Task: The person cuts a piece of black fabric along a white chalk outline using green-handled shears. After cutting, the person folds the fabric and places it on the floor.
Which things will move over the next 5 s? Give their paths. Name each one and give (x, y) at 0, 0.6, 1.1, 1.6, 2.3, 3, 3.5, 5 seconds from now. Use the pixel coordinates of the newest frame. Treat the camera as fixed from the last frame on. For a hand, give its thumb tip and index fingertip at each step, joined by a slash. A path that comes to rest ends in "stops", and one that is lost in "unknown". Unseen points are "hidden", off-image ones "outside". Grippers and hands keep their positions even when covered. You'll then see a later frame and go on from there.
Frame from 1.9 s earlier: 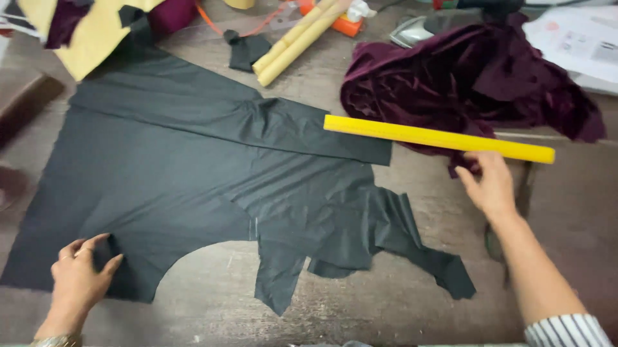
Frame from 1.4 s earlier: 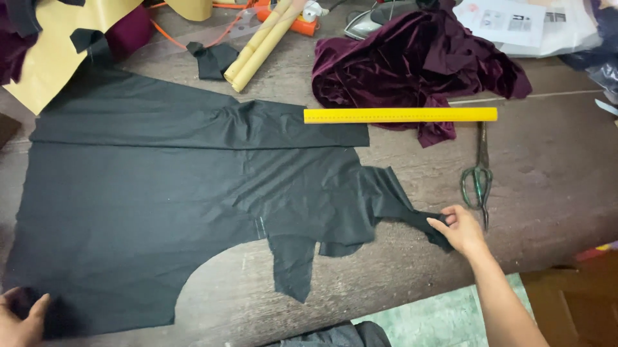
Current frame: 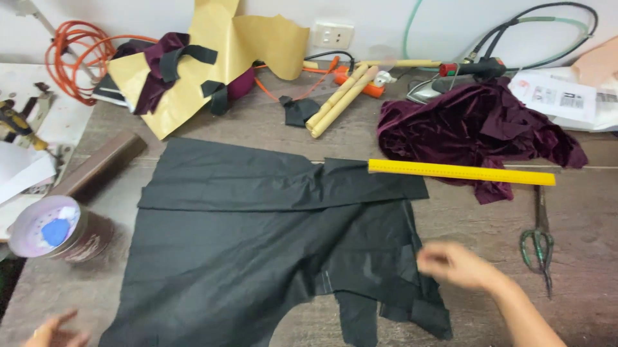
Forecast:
black fabric piece: (266, 241) (288, 215) (286, 219) (279, 185) (269, 204) (271, 242) (275, 231) (274, 252)
yellow ruler: (462, 173) (463, 171) (456, 153) (462, 171) (462, 179) stops
left hand: (89, 311)/(84, 298) (206, 161)/(203, 150) (200, 144)/(201, 141) (177, 104)/(179, 97) (141, 171)/(146, 166) (137, 275)/(141, 267) (185, 175)/(188, 162) (108, 286)/(117, 266)
right hand: (420, 264)/(419, 266) (440, 175)/(436, 160) (399, 165)/(395, 150) (381, 142)/(380, 134) (384, 165)/(385, 165) (385, 217)/(386, 220) (400, 178)/(404, 175) (403, 247)/(412, 252)

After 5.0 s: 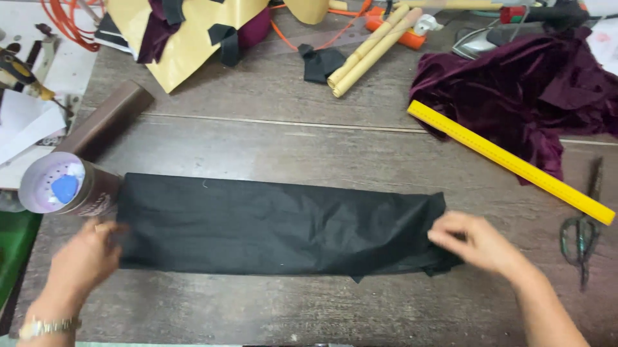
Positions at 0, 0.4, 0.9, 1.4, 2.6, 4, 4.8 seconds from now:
black fabric piece: (285, 227) (287, 229) (290, 175) (299, 229) (242, 234) (247, 236) outside
left hand: (120, 249)/(129, 230) (156, 194)/(162, 177) (114, 215)/(119, 202) (156, 270)/(163, 257) (198, 233)/(177, 217) (236, 240)/(226, 219) outside
right hand: (428, 237)/(436, 243) (402, 205)/(401, 188) (499, 211)/(498, 205) (489, 238)/(489, 244) (329, 231)/(340, 223) (266, 223)/(258, 223) outside

